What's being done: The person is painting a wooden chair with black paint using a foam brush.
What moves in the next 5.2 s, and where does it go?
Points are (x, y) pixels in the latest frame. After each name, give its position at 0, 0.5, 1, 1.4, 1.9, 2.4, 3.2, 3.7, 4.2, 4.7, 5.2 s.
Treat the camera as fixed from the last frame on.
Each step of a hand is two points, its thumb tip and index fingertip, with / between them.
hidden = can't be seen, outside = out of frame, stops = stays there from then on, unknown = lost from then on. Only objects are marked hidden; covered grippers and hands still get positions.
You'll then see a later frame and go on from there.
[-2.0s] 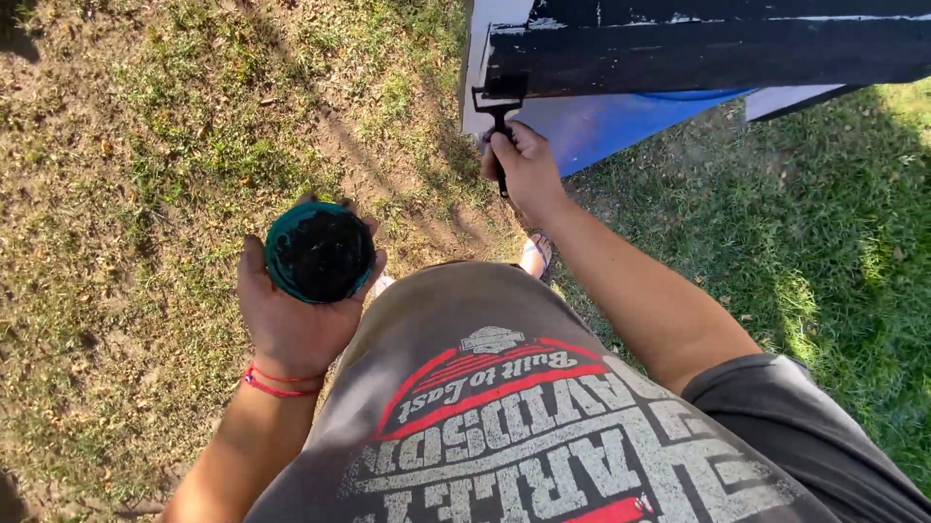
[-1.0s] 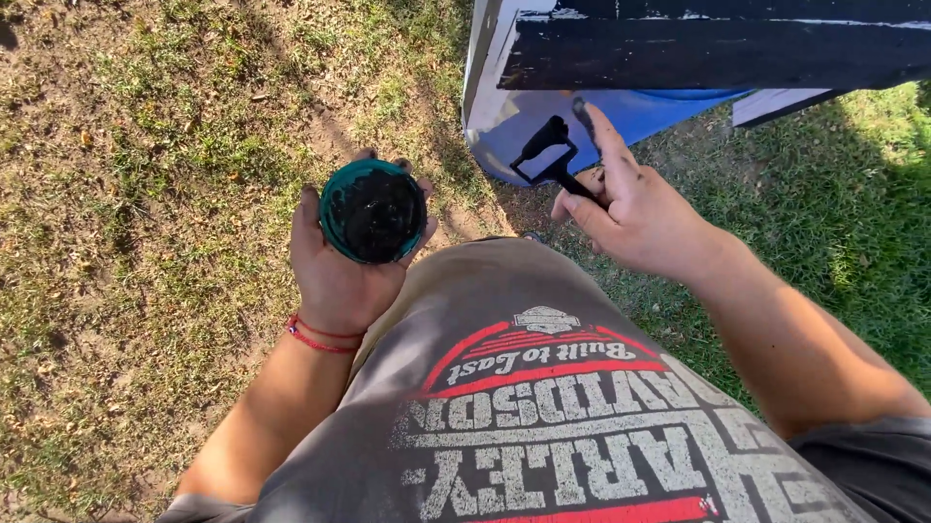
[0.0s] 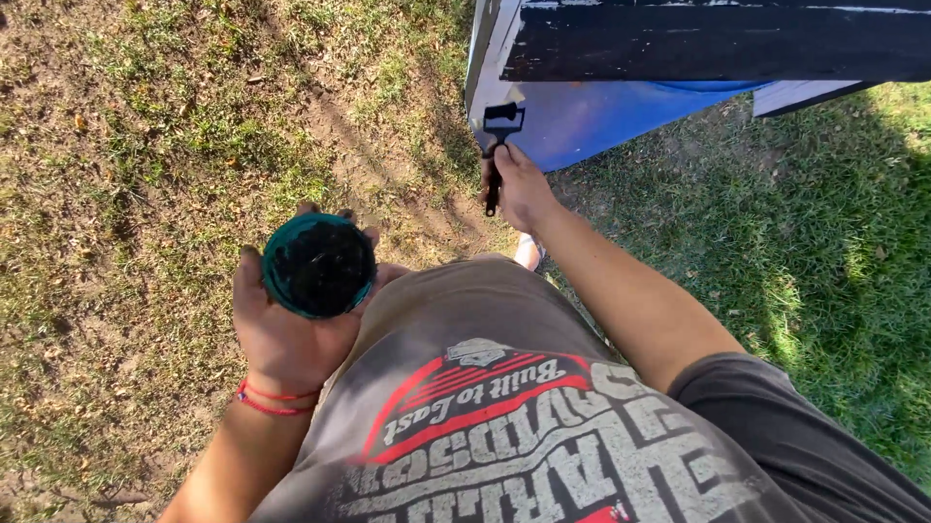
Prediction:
teal bowl of black paint: (317, 266) (280, 271) (282, 266) (285, 271) (281, 278) (282, 288) (285, 299) (286, 289) (286, 279) stops
small black paint roller: (499, 147) (488, 107) (490, 117) (499, 110) (494, 114) (494, 112) (486, 137) (506, 118) (498, 114) (495, 116) (494, 123)
left hand: (247, 247)/(311, 206) (206, 263)/(269, 217) (207, 258)/(271, 211) (210, 263)/(270, 218) (205, 273)/(266, 224) (207, 284)/(267, 232) (215, 296)/(270, 247) (216, 284)/(271, 238) (217, 275)/(273, 230) stops
right hand: (500, 149)/(486, 155) (487, 110)/(473, 124) (491, 120)/(476, 128) (497, 112)/(485, 123) (493, 115)/(482, 130) (492, 110)/(480, 122) (486, 136)/(491, 127) (504, 116)/(495, 130) (496, 116)/(484, 129) (493, 121)/(481, 133) (493, 123)/(484, 135)

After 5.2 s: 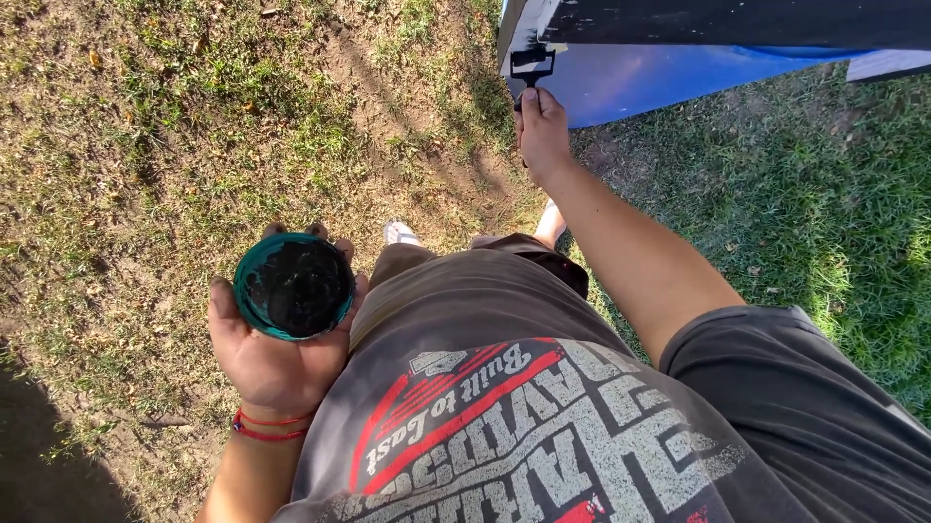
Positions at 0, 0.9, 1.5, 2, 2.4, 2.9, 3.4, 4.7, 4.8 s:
small black paint roller: (529, 89) (545, 76) (524, 80) (527, 72) (524, 78) (515, 78) (510, 75) (524, 78) (535, 69)
left hand: (215, 283)/(278, 227) (222, 279)/(283, 225) (222, 278)/(285, 224) (216, 285)/(276, 231) (220, 282)/(279, 229) (218, 280)/(280, 228) (219, 286)/(277, 233) (225, 299)/(283, 243) (227, 297)/(283, 244)
right hand: (529, 89)/(517, 102) (542, 77)/(529, 98) (522, 86)/(507, 97) (524, 74)/(509, 91) (520, 84)/(513, 104) (512, 83)/(505, 79) (506, 79)/(497, 97) (522, 80)/(506, 93) (530, 73)/(514, 93)

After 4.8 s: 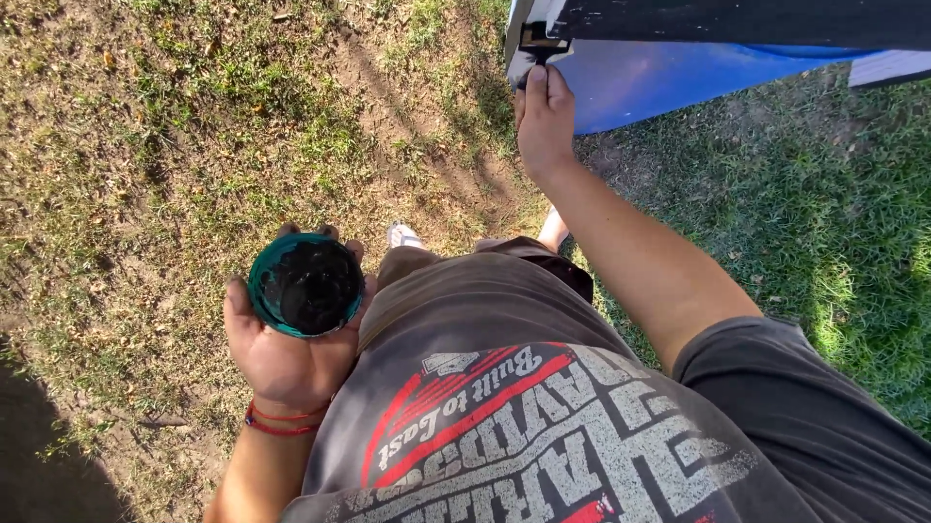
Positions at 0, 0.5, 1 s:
small black paint roller: (540, 65) (539, 74) (528, 86)
right hand: (535, 70)/(519, 90) (537, 78)/(524, 97) (525, 91)/(517, 111)

